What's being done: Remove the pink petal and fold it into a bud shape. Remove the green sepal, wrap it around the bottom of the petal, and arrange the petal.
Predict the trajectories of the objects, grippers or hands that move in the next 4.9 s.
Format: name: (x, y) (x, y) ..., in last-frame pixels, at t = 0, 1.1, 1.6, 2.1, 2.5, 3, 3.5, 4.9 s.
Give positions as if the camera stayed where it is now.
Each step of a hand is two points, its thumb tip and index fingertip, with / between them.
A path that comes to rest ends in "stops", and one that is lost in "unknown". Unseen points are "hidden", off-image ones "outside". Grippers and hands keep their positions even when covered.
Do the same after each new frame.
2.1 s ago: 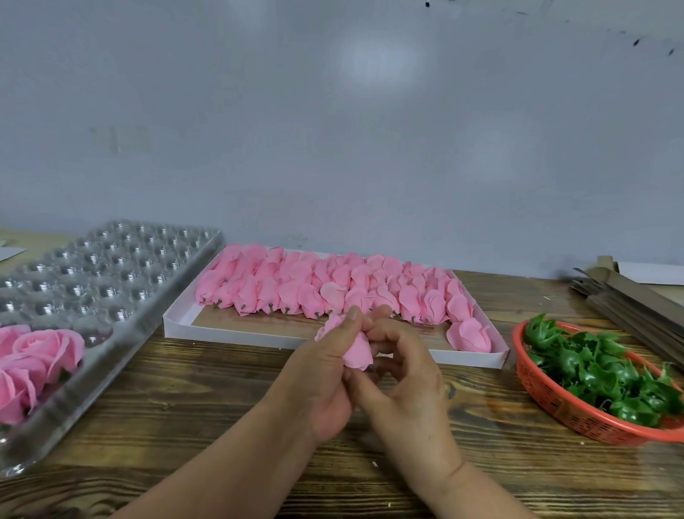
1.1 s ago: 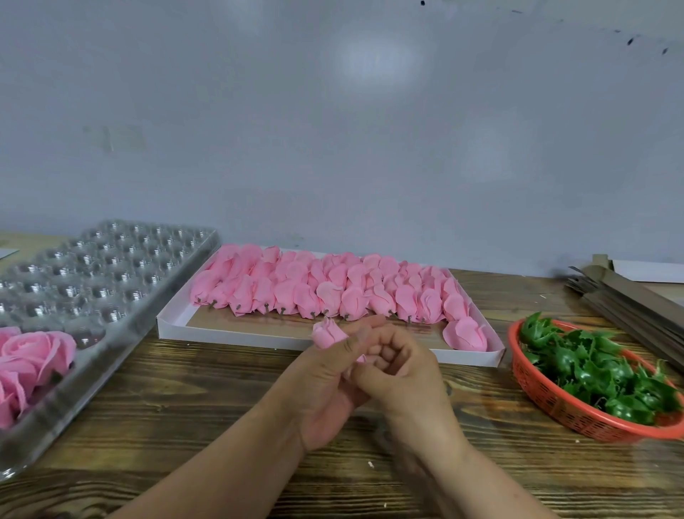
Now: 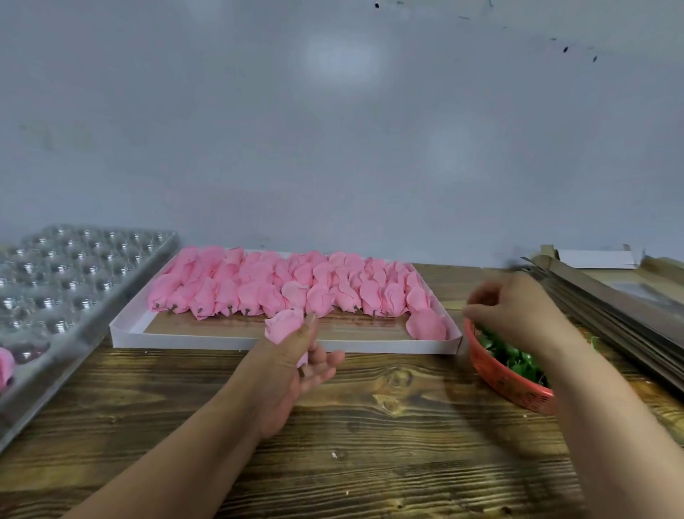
pink soap rose bud: (285, 330) (285, 332) (285, 333) (286, 334) (276, 332) (285, 334) (296, 340) (308, 344)
green plastic sepal: hidden hidden hidden (548, 311) (366, 337) (321, 366) (331, 360) (332, 359)
left hand: (316, 318)/(316, 339) (317, 319)/(315, 347) (317, 321)/(316, 348) (318, 321)/(317, 348) (291, 309)/(307, 341) (300, 306)/(332, 331) (318, 318)/(345, 316) (316, 317)/(348, 336)
right hand: (464, 311)/(465, 315) (510, 332)/(515, 327) (539, 323)/(509, 309) (553, 322)/(533, 306) (365, 354)/(354, 325) (310, 382)/(313, 355) (318, 377)/(323, 360) (324, 380)/(332, 361)

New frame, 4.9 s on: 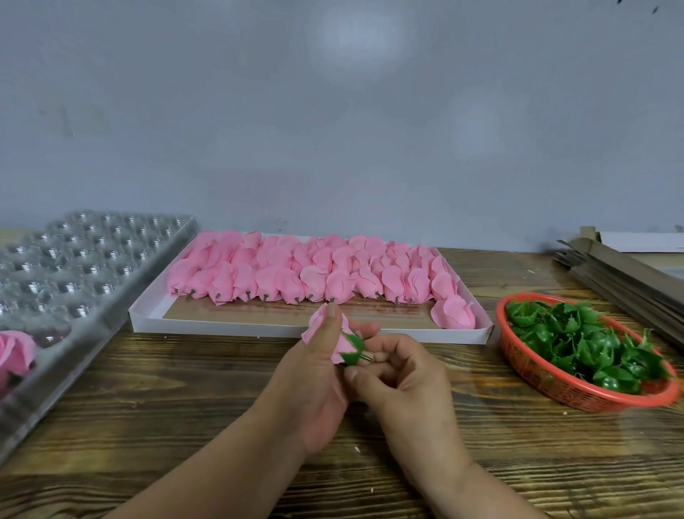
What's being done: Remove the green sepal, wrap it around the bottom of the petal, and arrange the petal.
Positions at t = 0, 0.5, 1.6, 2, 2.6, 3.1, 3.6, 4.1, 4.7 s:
pink soap rose bud: (328, 333) (330, 335) (336, 338) (339, 327) (337, 328) (340, 329) (341, 327) (358, 334) (356, 338)
left hand: (337, 304)/(371, 325) (341, 305)/(360, 323) (334, 302)/(374, 323) (352, 298)/(401, 327) (389, 340)/(399, 342) (402, 349)/(391, 354) (389, 346)/(377, 369) (388, 371)/(386, 356) (374, 386)/(383, 377)
right hand: (346, 371)/(355, 351) (343, 372)/(352, 341) (346, 368)/(349, 339) (348, 356)/(358, 339) (352, 367)/(341, 355) (344, 370)/(331, 362) (382, 346)/(380, 340) (382, 353)/(387, 355) (362, 359)/(365, 363)

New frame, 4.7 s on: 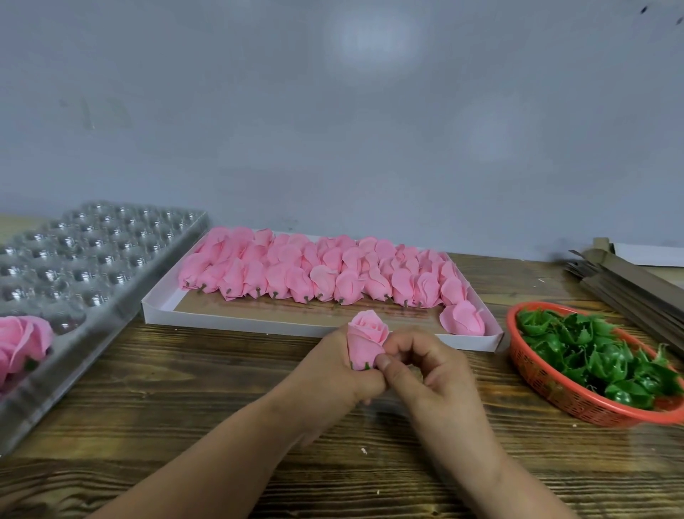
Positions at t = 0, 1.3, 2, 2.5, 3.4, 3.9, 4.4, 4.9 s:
pink soap rose bud: (367, 339) (377, 359) (387, 377) (383, 368) stops
left hand: (383, 388)/(393, 380) (407, 375)/(413, 349) (410, 397)/(416, 370) (406, 383)/(410, 370) (391, 369)/(397, 357) (396, 371)/(399, 360) (395, 371)/(403, 358) (396, 367)/(406, 351)
right hand: (372, 360)/(376, 365) (401, 358)/(388, 345) (379, 353)/(383, 363) (376, 346)/(393, 354) (366, 374)/(368, 359) (369, 373)/(374, 354) (365, 369)/(367, 367) (365, 369)/(354, 353)

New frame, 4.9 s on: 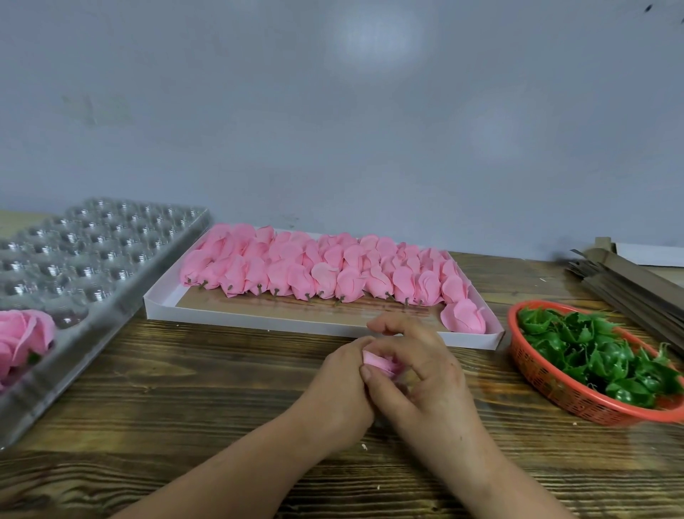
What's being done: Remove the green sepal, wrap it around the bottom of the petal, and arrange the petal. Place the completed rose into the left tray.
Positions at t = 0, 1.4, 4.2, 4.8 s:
pink soap rose bud: (381, 362) (368, 342) hidden hidden
left hand: (397, 363)/(407, 348) (398, 371)/(394, 374) unknown
right hand: (366, 365)/(355, 349) (378, 357)/(389, 326) unknown

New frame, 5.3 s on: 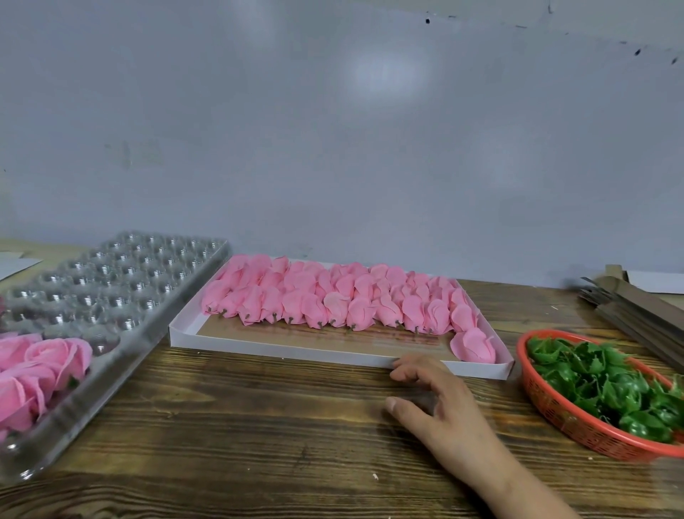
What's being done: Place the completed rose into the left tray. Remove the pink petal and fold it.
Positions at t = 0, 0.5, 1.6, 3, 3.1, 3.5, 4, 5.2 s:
loose pink petal cluster: (472, 347) (472, 347) (472, 347) (463, 345) (461, 345) (459, 342) (418, 325) (386, 358)

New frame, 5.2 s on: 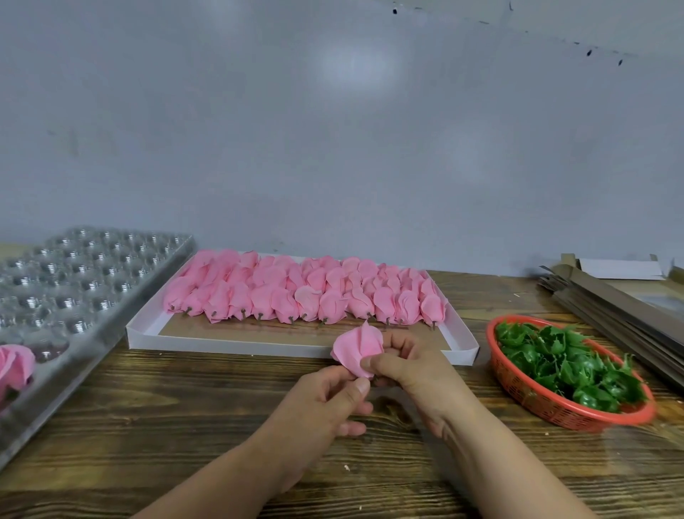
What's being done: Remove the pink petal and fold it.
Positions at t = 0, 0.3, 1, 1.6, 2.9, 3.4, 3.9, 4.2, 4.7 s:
loose pink petal cluster: (358, 350) (358, 349) (357, 346) (336, 350) (331, 359) (326, 356) (325, 354) (317, 350) (321, 347)
left hand: (363, 378)/(378, 368) (365, 376)/(380, 375) (367, 372)/(374, 360) (363, 353)/(381, 350) (359, 363)/(376, 354) (363, 352)/(378, 351) (358, 345)/(378, 353) (346, 346)/(371, 340) (350, 359)/(368, 344)
right hand: (360, 365)/(354, 354) (358, 366)/(353, 355) (359, 363)/(351, 355) (331, 364)/(338, 352) (327, 370)/(341, 363) (330, 370)/(329, 361) (328, 364)/(324, 361) (314, 375)/(318, 358) (327, 374)/(326, 362)

